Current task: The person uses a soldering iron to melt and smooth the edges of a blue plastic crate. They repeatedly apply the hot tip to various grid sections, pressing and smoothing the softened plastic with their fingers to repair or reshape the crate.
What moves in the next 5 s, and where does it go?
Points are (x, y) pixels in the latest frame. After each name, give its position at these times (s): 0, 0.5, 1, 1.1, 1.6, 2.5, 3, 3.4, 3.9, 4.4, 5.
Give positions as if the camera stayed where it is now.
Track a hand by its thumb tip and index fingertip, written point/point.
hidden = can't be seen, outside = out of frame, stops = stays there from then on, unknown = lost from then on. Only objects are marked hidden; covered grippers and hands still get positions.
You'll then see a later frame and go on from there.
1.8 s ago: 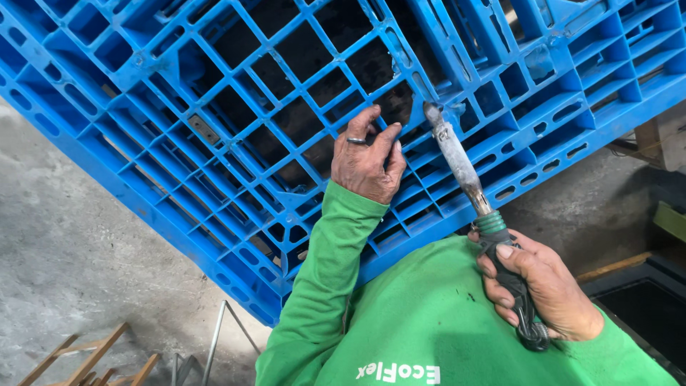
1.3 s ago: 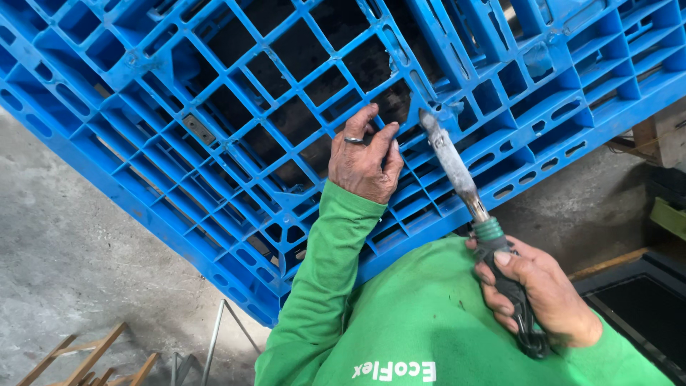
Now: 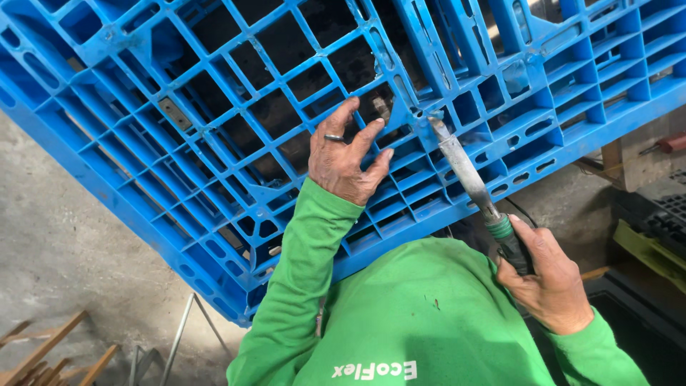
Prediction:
soldering iron with green and black handle: (489, 211) (494, 201) (504, 195) (504, 195) (503, 199) (512, 198) (519, 181) (531, 159) (541, 155) (535, 177) (530, 190)
left hand: (388, 157)/(379, 128) (395, 163)/(386, 148) (394, 163)/(386, 151) (394, 162)/(386, 151) (395, 159)/(384, 149) (397, 160)/(386, 152) (396, 162)/(386, 155) (397, 163)/(385, 158) (404, 163)/(390, 156) (411, 169)/(400, 162) (413, 168)/(403, 160)
right hand: (499, 260)/(513, 216) (515, 247)/(522, 201) (530, 242)/(531, 188) (529, 242)/(530, 188) (525, 245)/(529, 197) (535, 245)/(538, 191) (553, 224)/(545, 169) (568, 196)/(550, 143) (589, 198)/(565, 150) (583, 206)/(552, 202) (583, 215)/(540, 189)

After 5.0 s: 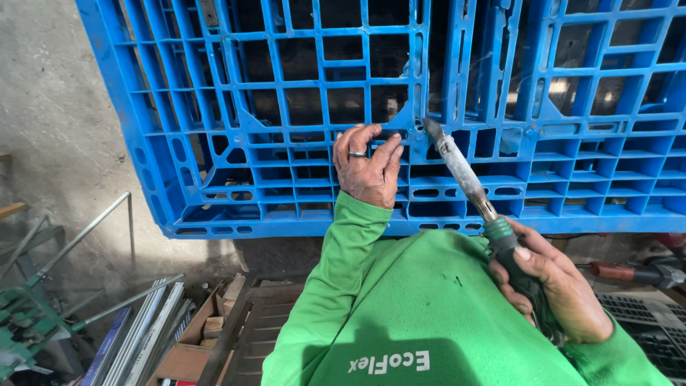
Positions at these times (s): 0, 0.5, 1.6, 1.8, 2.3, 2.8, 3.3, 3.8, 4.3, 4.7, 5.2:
soldering iron with green and black handle: (490, 217) (494, 218) (481, 214) (479, 216) (480, 219) (478, 217) (480, 219) (478, 224) (478, 227) (477, 216) (469, 204)
left hand: (404, 152)/(399, 139) (408, 146)/(404, 133) (433, 76)/(453, 47) (421, 91)/(441, 47) (434, 104)/(436, 37) (417, 185)/(416, 116) (431, 157)/(429, 83) (468, 72)/(498, 20) (471, 73)/(498, 16) (483, 63)/(509, 4) (473, 75)/(507, 45)
right hand: (523, 252)/(497, 221) (526, 244)/(495, 217) (476, 266)/(502, 221) (471, 266)/(500, 222) (465, 266)/(500, 221) (463, 263)/(499, 218) (462, 264)/(501, 226) (458, 267)/(497, 234) (460, 270)/(476, 241) (487, 251)/(457, 237) (477, 237)/(450, 221)

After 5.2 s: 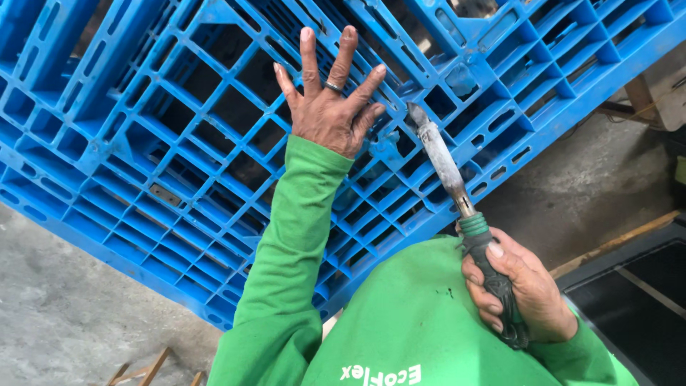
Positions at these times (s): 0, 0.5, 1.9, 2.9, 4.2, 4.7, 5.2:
soldering iron with green and black handle: (469, 217) (455, 219) (619, 103) (609, 84) (606, 47) (587, 62) (561, 154)
left hand: (385, 112)/(389, 76) (377, 110)/(387, 82) (411, 146)/(390, 97) (422, 130)/(404, 80) (414, 127)/(396, 88) (395, 117)/(382, 88) (407, 185)/(387, 171)
right hand: (496, 246)/(467, 238) (484, 248)/(450, 232) outside/(638, 78) outside/(617, 61) outside/(617, 19) outside/(611, 33) (629, 147)/(577, 158)

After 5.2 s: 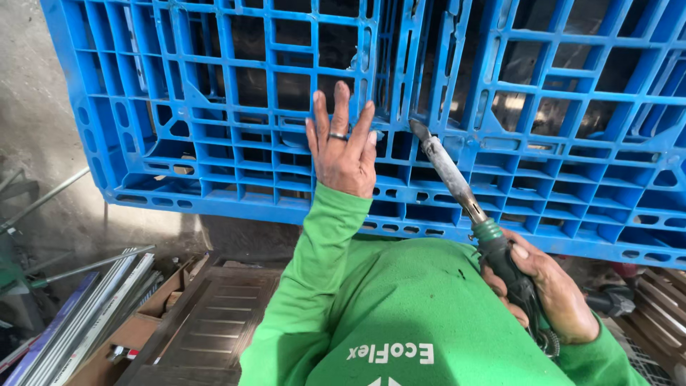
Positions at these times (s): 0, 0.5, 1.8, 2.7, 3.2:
soldering iron with green and black handle: (480, 220) (483, 239) (488, 214) (474, 224) (471, 219)
left hand: (376, 136)/(377, 107) (385, 132)/(385, 109) (423, 85)/(463, 70) (431, 72)/(446, 76) (431, 70)/(447, 74)
right hand: (519, 249)/(483, 233) (501, 285)/(501, 236) (494, 251)/(516, 207) (476, 255)/(496, 228) (474, 249)/(494, 221)

